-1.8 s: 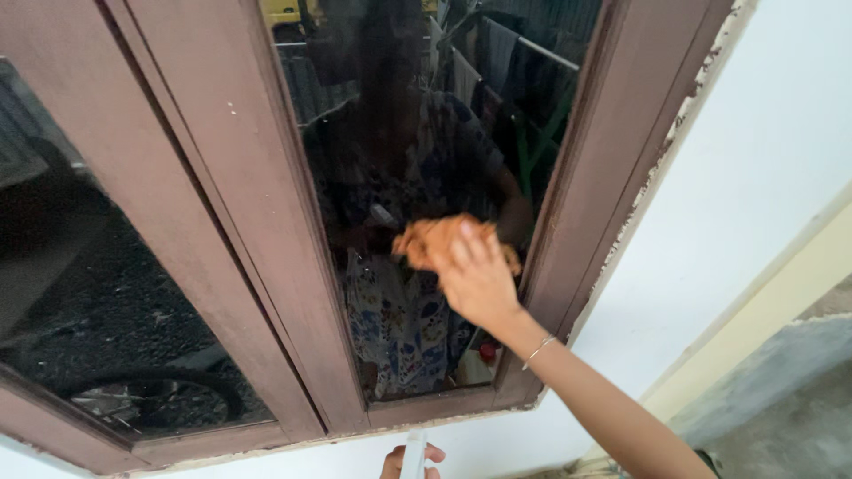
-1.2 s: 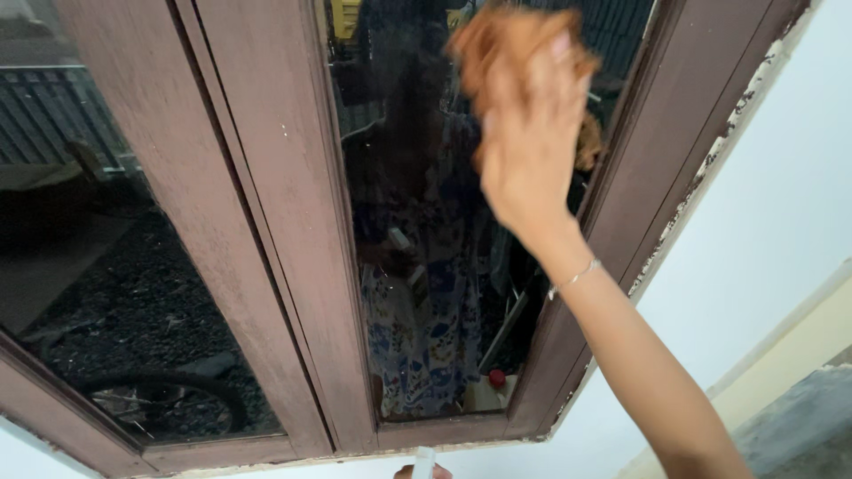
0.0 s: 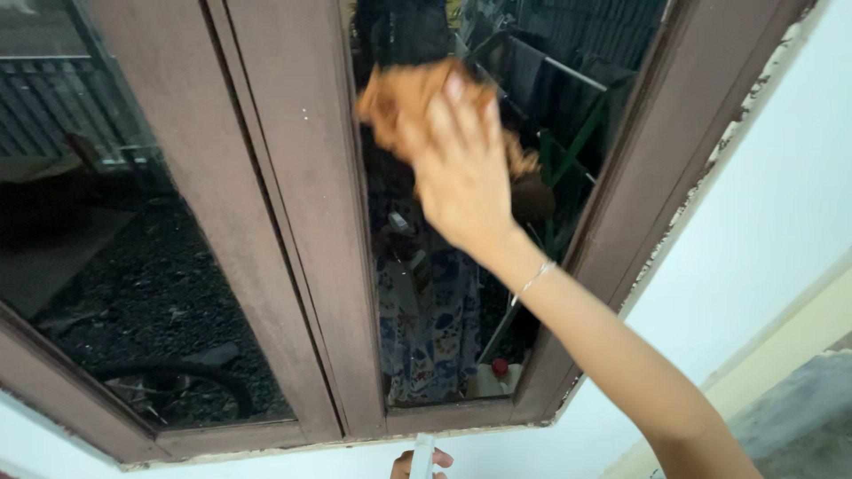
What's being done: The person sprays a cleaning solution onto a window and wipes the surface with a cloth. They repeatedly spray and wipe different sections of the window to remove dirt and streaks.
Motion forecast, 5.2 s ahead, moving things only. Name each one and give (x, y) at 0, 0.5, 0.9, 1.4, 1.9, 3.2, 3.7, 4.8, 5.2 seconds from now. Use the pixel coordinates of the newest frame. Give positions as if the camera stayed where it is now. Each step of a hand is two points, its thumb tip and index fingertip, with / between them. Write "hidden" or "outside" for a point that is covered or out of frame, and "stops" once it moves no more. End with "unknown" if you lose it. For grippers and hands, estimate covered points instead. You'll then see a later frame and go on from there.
orange cloth: (429, 109) (444, 230) (440, 46) (425, 253) (434, 92) (430, 123) (424, 312) (429, 101) (420, 278)
white spray bottle: (422, 458) (415, 449) (408, 446) (411, 454) (397, 453) (390, 458) stops
left hand: (439, 458)/(438, 443) (434, 459)/(427, 440) (418, 439)/(425, 434) (424, 456)/(426, 445) (417, 457)/(410, 450) (409, 454)/(404, 450) (401, 453)/(395, 444) stops
right hand: (423, 158)/(409, 109) (442, 254)/(417, 226) (425, 104)/(408, 48) (416, 277)/(394, 248) (423, 138)/(411, 88) (412, 174)/(412, 125) (413, 334)/(405, 310) (414, 147)/(413, 102) (403, 304)/(400, 280)

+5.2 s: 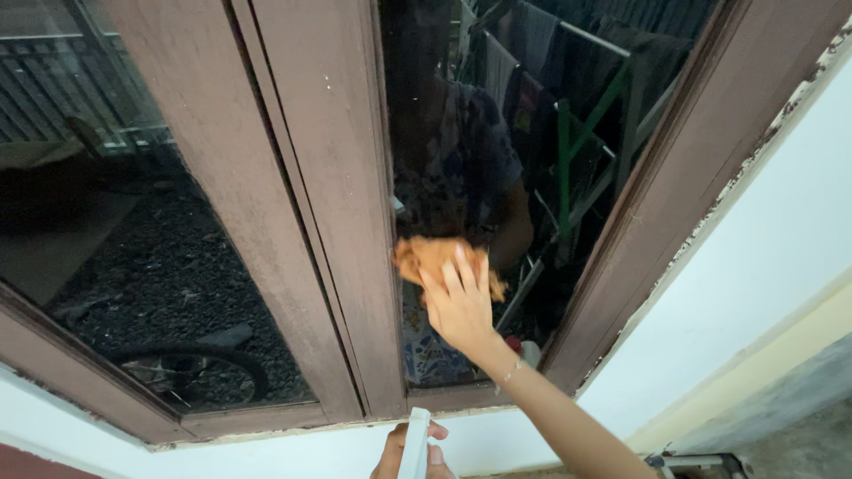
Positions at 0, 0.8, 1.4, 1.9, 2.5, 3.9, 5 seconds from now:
orange cloth: (443, 263) (442, 121) (470, 81) (485, 204) (539, 175) (629, 45) (553, 183)
white spray bottle: (415, 446) (416, 439) (411, 436) (408, 435) (404, 435) (420, 428) (431, 428)
right hand: (426, 292)/(423, 266) (423, 172)/(410, 127) (453, 132)/(446, 84) (458, 236)/(468, 205) (515, 202)/(526, 170) (595, 96)/(619, 46) (523, 218)/(537, 192)

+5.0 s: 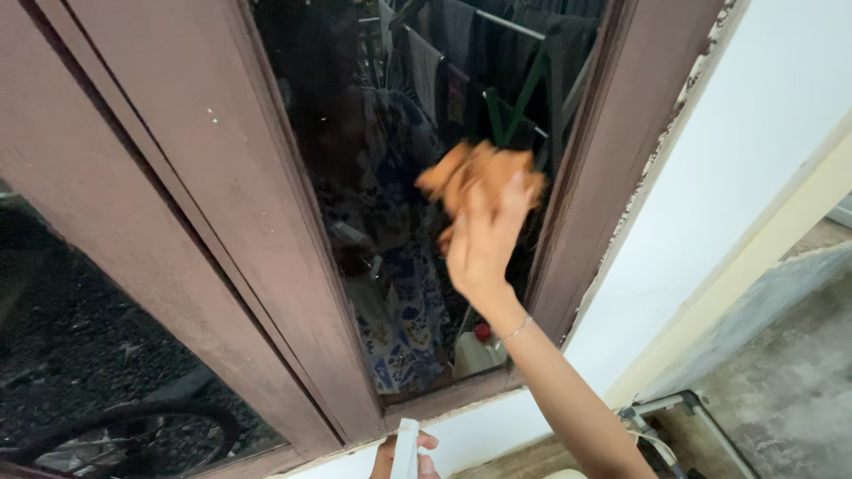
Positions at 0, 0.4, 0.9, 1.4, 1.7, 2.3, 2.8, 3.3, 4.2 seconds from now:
orange cloth: (483, 182) (495, 288) (487, 338) (403, 250) (415, 316) (445, 221) (465, 290) (508, 27) (469, 239)
white spray bottle: (406, 450) (390, 450) (387, 445) (393, 441) (386, 444) (386, 446) (390, 449) (414, 447) (422, 471)
left hand: (425, 453)/(414, 446) (410, 451)/(401, 446) (406, 450)/(397, 442) (411, 449)/(401, 440) (409, 447)/(401, 441) (407, 451)/(402, 449) (416, 454)/(409, 450) (437, 451)/(433, 444) (441, 468)/(431, 461)
right hand: (459, 222)/(469, 194) (474, 300)/(499, 276) (466, 345)/(492, 332) (376, 281)/(391, 257) (398, 333)/(402, 317) (418, 249)/(436, 223) (443, 308)/(448, 287) (484, 93)/(500, 33) (454, 266)/(455, 242)

